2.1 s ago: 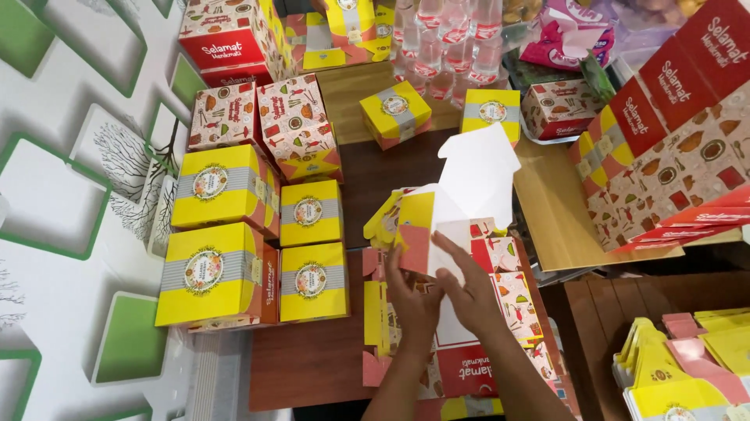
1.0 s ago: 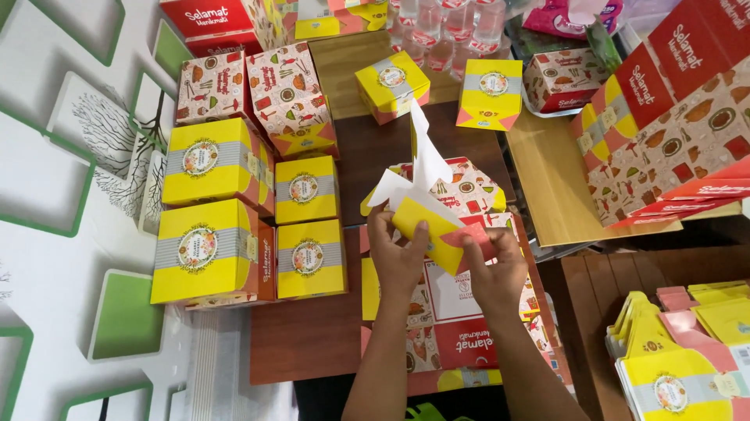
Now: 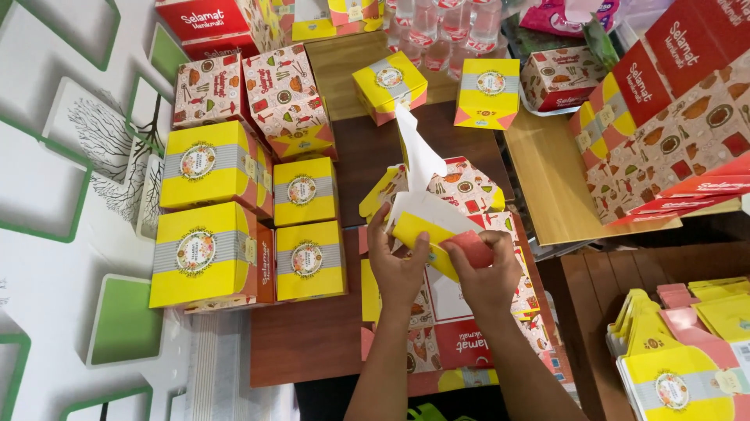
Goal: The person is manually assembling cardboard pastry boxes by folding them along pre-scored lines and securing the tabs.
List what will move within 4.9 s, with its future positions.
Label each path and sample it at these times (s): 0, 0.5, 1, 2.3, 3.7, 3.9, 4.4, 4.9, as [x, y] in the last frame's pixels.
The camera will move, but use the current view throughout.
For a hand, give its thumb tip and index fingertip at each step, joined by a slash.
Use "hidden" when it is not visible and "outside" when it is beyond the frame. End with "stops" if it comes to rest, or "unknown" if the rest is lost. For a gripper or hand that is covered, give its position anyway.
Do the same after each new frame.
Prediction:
left hand: [429, 234]/[389, 205] [429, 235]/[398, 210] [402, 244]/[387, 213] [411, 253]/[381, 214] [419, 261]/[417, 232] [423, 247]/[384, 222] [406, 245]/[417, 234] [402, 236]/[399, 229]
right hand: [451, 246]/[479, 238] [447, 251]/[444, 229] [438, 257]/[436, 237] [425, 252]/[438, 235] [453, 243]/[459, 214] [465, 232]/[465, 224] [462, 234]/[471, 232] [447, 241]/[451, 245]

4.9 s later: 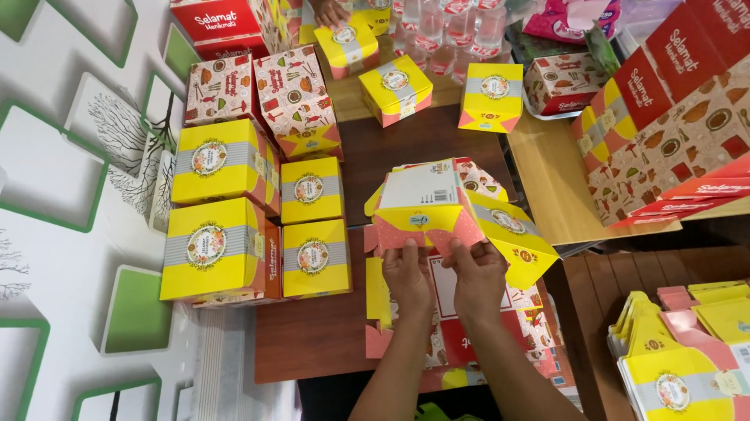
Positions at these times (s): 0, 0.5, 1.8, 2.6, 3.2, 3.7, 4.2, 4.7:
left hand: [409, 233]/[406, 226] [413, 237]/[414, 222] [418, 244]/[401, 231] [412, 241]/[405, 227] [418, 242]/[406, 227] [418, 234]/[405, 221] [425, 238]/[435, 239] [438, 254]/[438, 227]
right hand: [453, 238]/[457, 242] [454, 240]/[461, 235] [450, 241]/[454, 236] [445, 239]/[444, 230] [447, 236]/[457, 243] [445, 234]/[457, 239] [448, 232]/[455, 227] [445, 232]/[451, 217]

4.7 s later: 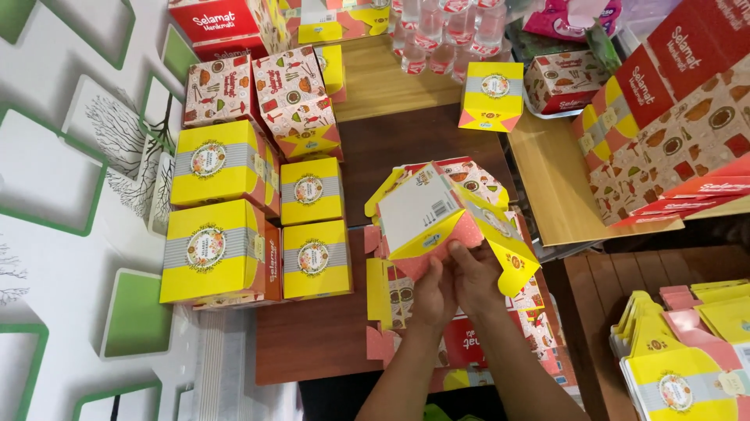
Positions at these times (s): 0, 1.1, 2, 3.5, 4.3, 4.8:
yellow and pink cardboard pastry box: [443, 222] [426, 258] [422, 244] [429, 244] [423, 245] [425, 236]
left hand: [440, 256]/[441, 229] [392, 260]/[374, 227] [375, 259]/[375, 237] [386, 248]/[390, 236] [382, 254]/[384, 239] [409, 289]/[353, 226]
right hand: [448, 234]/[454, 219] [470, 259]/[461, 256] [481, 261]/[496, 226] [449, 261]/[464, 233] [443, 255]/[449, 248] [465, 254]/[470, 212]

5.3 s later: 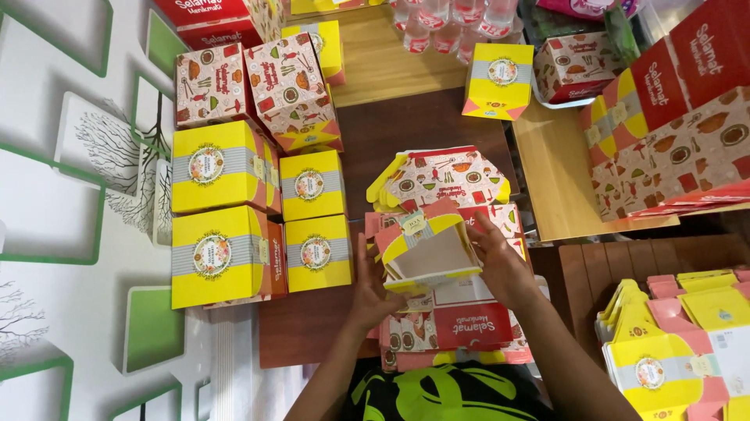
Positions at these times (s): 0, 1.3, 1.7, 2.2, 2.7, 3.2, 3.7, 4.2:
yellow and pink cardboard pastry box: [427, 249] [410, 262] [409, 255] [411, 259] [418, 258] [417, 262] [428, 261] [434, 268]
left hand: [418, 302]/[360, 236] [430, 278]/[417, 290] [414, 258]/[433, 279] [411, 280]/[424, 285] [423, 283]/[435, 281] [426, 278]/[408, 315] [392, 297]/[392, 259] [442, 325]/[384, 229]
right hand: [502, 246]/[478, 214] [470, 277]/[446, 248] [436, 295]/[437, 250] [441, 294]/[440, 272] [448, 297]/[448, 269] [436, 299]/[450, 249] [488, 261]/[481, 238] [475, 243]/[434, 248]

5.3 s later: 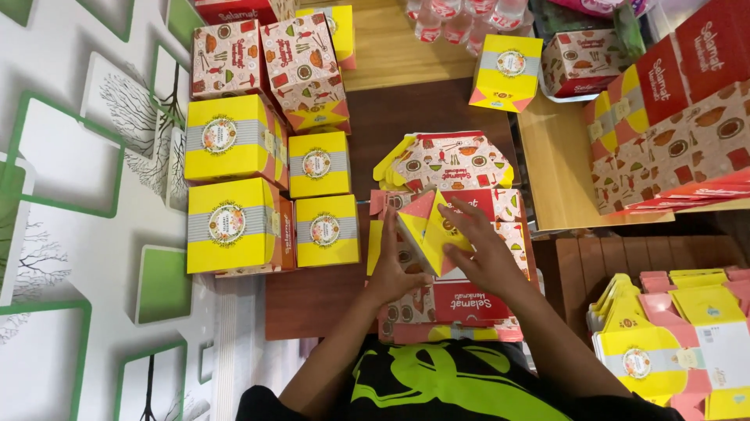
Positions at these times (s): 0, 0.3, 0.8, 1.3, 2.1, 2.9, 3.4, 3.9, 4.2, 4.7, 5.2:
yellow and pink cardboard pastry box: [436, 234] [435, 234] [440, 231] [438, 231] [430, 235] [437, 236] [437, 247] [435, 259] stops
left hand: [443, 280]/[393, 208] [455, 286]/[397, 205] [450, 282]/[397, 207] [450, 289]/[398, 208] [436, 285]/[400, 204] [407, 218]/[399, 192] [409, 212]/[412, 200] [414, 230]/[418, 214] [411, 225]/[417, 221] [418, 233]/[421, 226] [415, 235]/[415, 230]
right hand: [447, 248]/[438, 208] [446, 256]/[431, 222] [454, 242]/[464, 207] [448, 239]/[456, 203] [448, 250]/[453, 215] [461, 217]/[468, 195] [459, 204]/[459, 209] [458, 215]/[451, 214] [457, 218]/[450, 226] [449, 225]/[452, 233] [443, 225]/[454, 231]

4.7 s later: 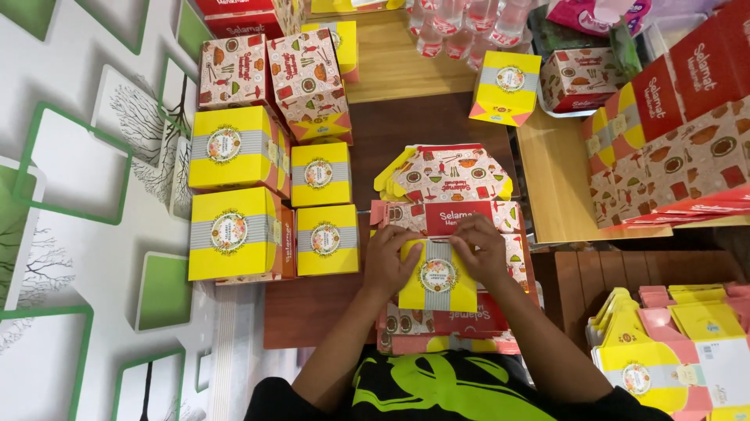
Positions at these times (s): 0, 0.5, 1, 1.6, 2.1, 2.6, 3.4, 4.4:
yellow and pink cardboard pastry box: [437, 272] [436, 273] [436, 271] [435, 272] [440, 272] [445, 244] [429, 223] [435, 215]
left hand: [419, 243]/[422, 236] [416, 245]/[416, 240] [416, 241]/[414, 238] [413, 243]/[414, 234] [408, 235]/[412, 234] [414, 275]/[407, 218] [435, 250]/[405, 202] [442, 236]/[413, 193]
right hand: [450, 236]/[453, 244] [444, 235]/[455, 241] [443, 233]/[454, 240] [460, 238]/[458, 233] [471, 237]/[458, 242] [457, 257]/[473, 204] [426, 242]/[427, 239] [433, 236]/[425, 232]

